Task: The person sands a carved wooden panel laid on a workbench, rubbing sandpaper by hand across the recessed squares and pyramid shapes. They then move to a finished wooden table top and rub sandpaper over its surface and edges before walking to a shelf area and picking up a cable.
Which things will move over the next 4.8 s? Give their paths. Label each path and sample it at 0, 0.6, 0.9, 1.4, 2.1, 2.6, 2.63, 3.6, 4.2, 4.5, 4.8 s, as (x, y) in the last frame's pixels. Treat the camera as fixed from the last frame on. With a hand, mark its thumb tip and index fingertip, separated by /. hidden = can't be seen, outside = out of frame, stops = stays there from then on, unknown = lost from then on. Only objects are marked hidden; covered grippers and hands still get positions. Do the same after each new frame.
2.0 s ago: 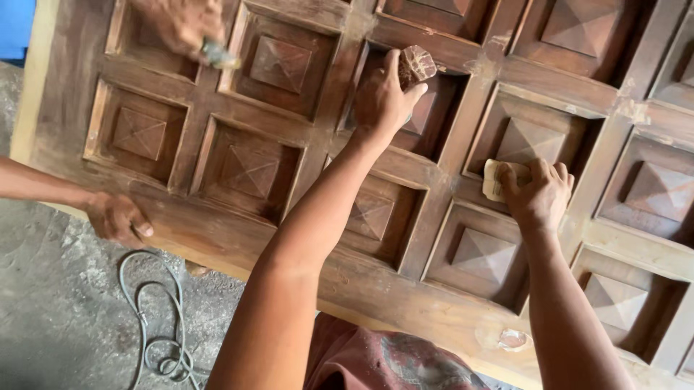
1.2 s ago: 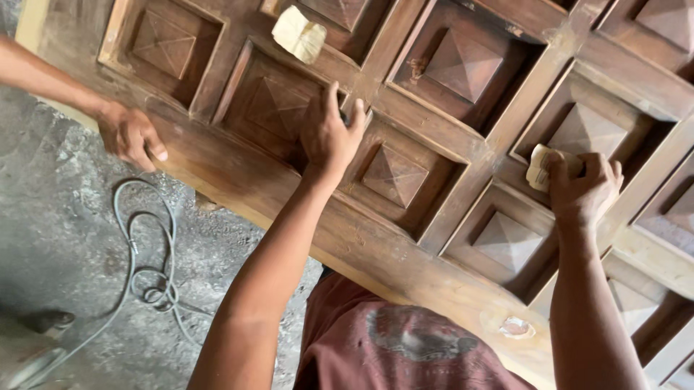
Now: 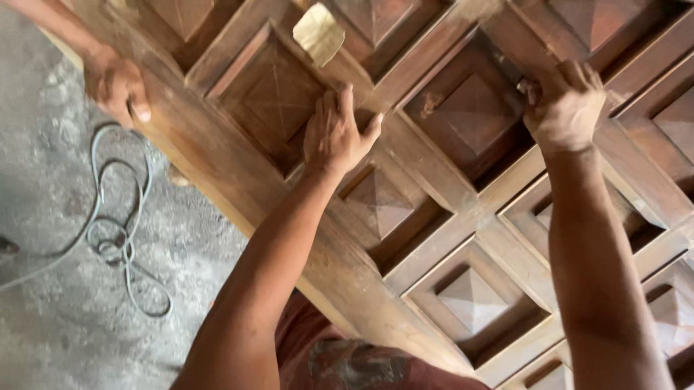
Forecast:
folded tan sandpaper: (528, 89) (522, 92) (524, 100) (524, 106) (521, 112) (508, 97) (496, 86) (494, 82) (482, 71) (472, 57) (470, 56)
left hand: (379, 115)/(346, 82) (373, 116)/(341, 86) (372, 116)/(341, 86) (369, 119)/(340, 93) stops
right hand: (554, 95)/(548, 93) (545, 95)/(544, 96) (553, 97)/(543, 97) (541, 104)/(535, 98) (535, 113)/(532, 98) (523, 96)/(518, 93) (518, 89)/(514, 87) (493, 68)/(501, 59) (498, 69)/(493, 70) (499, 67)/(495, 70) (502, 66)/(494, 61)

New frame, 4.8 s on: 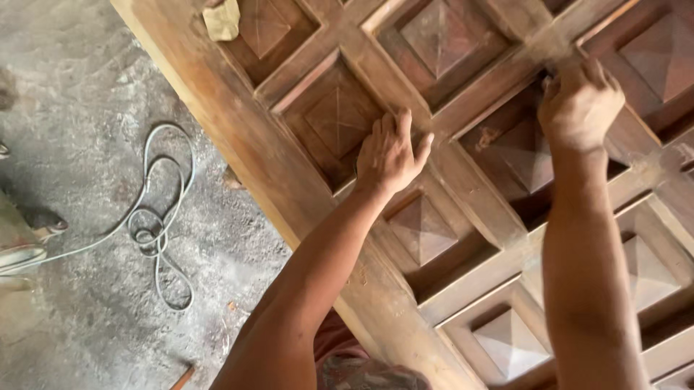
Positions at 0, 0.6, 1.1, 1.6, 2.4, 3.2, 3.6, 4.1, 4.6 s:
folded tan sandpaper: (551, 82) hidden hidden (650, 165) hidden (472, 352) (414, 300) (375, 244) (389, 226)
left hand: (433, 133)/(408, 110) (434, 137)/(406, 110) (434, 136)/(405, 112) (432, 138)/(402, 112) (419, 151)/(403, 130) (449, 381)/(483, 383) (406, 283)/(422, 284) (362, 243)/(372, 237) (376, 230)/(368, 233)
right hand: (586, 96)/(578, 90) (583, 100)/(585, 95) (608, 132)/(610, 132) (675, 184)/(654, 186) (464, 261)/(466, 278) (476, 352)/(476, 342) (421, 328)/(431, 307) (377, 261)/(378, 228) (370, 242)/(377, 211)

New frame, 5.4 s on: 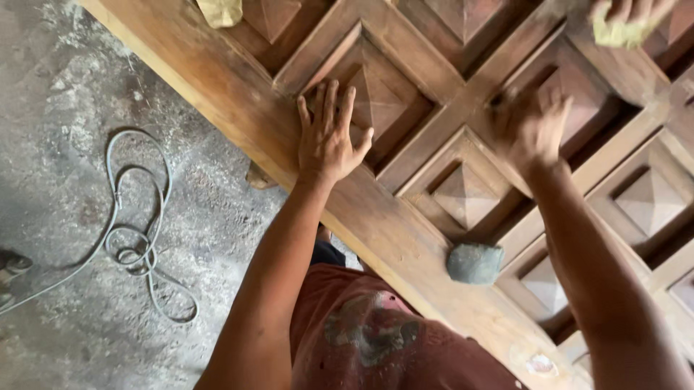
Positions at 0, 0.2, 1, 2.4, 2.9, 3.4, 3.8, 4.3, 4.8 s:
folded tan sandpaper: hidden hidden hidden (541, 75) (525, 87) (510, 98) (499, 106) hidden hidden
right hand: (537, 97)/(535, 73) (522, 90)/(522, 94) (532, 93)/(530, 104) (518, 92)/(520, 80) (533, 84)/(528, 82) (533, 82)/(545, 70) (526, 82)/(535, 85) (532, 80)/(543, 85) (516, 103)/(515, 118)

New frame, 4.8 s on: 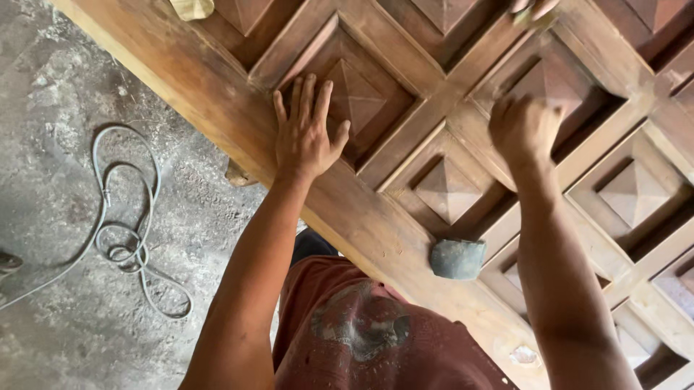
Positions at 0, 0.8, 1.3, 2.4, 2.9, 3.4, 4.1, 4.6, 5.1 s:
folded tan sandpaper: hidden hidden (505, 119) (496, 108) (485, 106) hidden hidden (514, 290) (508, 275)
grey-green sandpaper: (457, 259) (457, 259) (457, 259) (457, 259) (457, 259) (457, 259) (457, 259) (464, 265) (493, 137)
left hand: (347, 122)/(327, 80) (344, 121)/(325, 78) (345, 123)/(325, 81) (342, 123)/(324, 80) (344, 125)/(326, 82) (343, 125)/(325, 81) (341, 122)/(323, 80) (444, 263)/(450, 223) (469, 139)/(481, 128)
right hand: (502, 94)/(502, 109) (495, 122)/(494, 113) (502, 118)/(497, 108) (492, 116)/(497, 117) (505, 95)/(494, 103) (501, 79)/(508, 93) (499, 161)/(500, 189) (504, 286)/(508, 276) (503, 274)/(509, 266)

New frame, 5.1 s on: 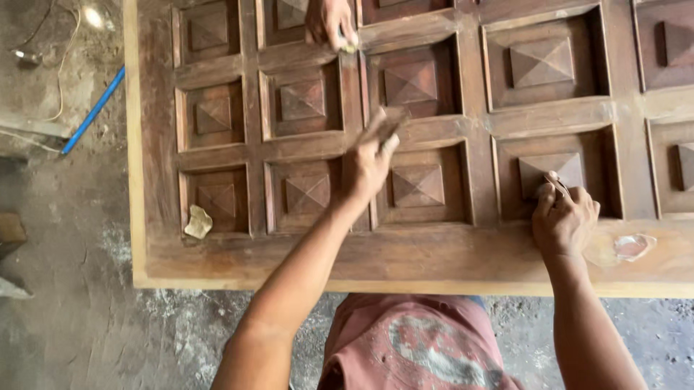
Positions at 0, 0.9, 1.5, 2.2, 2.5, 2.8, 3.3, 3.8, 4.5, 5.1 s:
grey-green sandpaper: (388, 125) (385, 84) (399, 47) (392, 108) (420, 113) (402, 112) (440, 60) (439, 48) (405, 56) (431, 43)
left hand: (394, 136)/(394, 124) (415, 101)/(422, 82) (405, 70)/(406, 70) (401, 137)/(411, 129) (417, 135)/(431, 122) (416, 132)/(420, 117) (434, 58)/(451, 54) (433, 53)/(442, 50) (400, 68)/(413, 58) (420, 60)/(444, 51)
right hand: (551, 189)/(550, 179) (542, 190)/(543, 178) (546, 192)/(544, 182) (545, 199)/(543, 189) stops

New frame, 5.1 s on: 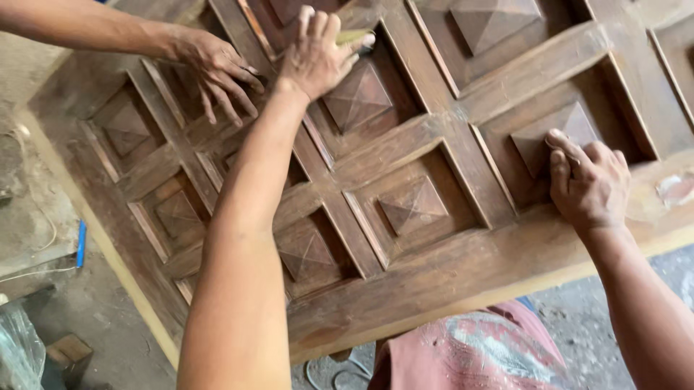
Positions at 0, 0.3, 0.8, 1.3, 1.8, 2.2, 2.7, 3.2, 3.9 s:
folded tan sandpaper: (564, 149) (561, 150) (564, 141) (550, 137) (569, 176) (617, 199) (650, 255) (573, 285) (576, 251)
grey-green sandpaper: (355, 40) (332, 65) (333, 149) (405, 227) (495, 256) (520, 242) (568, 252) (621, 294) (693, 177)
left hand: (352, 58)/(373, 39) (334, 80)/(342, 66) (334, 155)/(340, 171) (402, 230)/(401, 221) (487, 260)/(473, 258) (507, 242)/(492, 231) (547, 253)/(553, 234) (560, 276)/(587, 276) (588, 255)/(584, 236)
right hand: (558, 155)/(554, 146) (550, 155)/(548, 144) (552, 147)/(553, 128) (544, 148)/(542, 130) (570, 184)/(562, 176) (627, 200)/(616, 199) (655, 270)/(643, 257) (651, 311)/(649, 255) outside

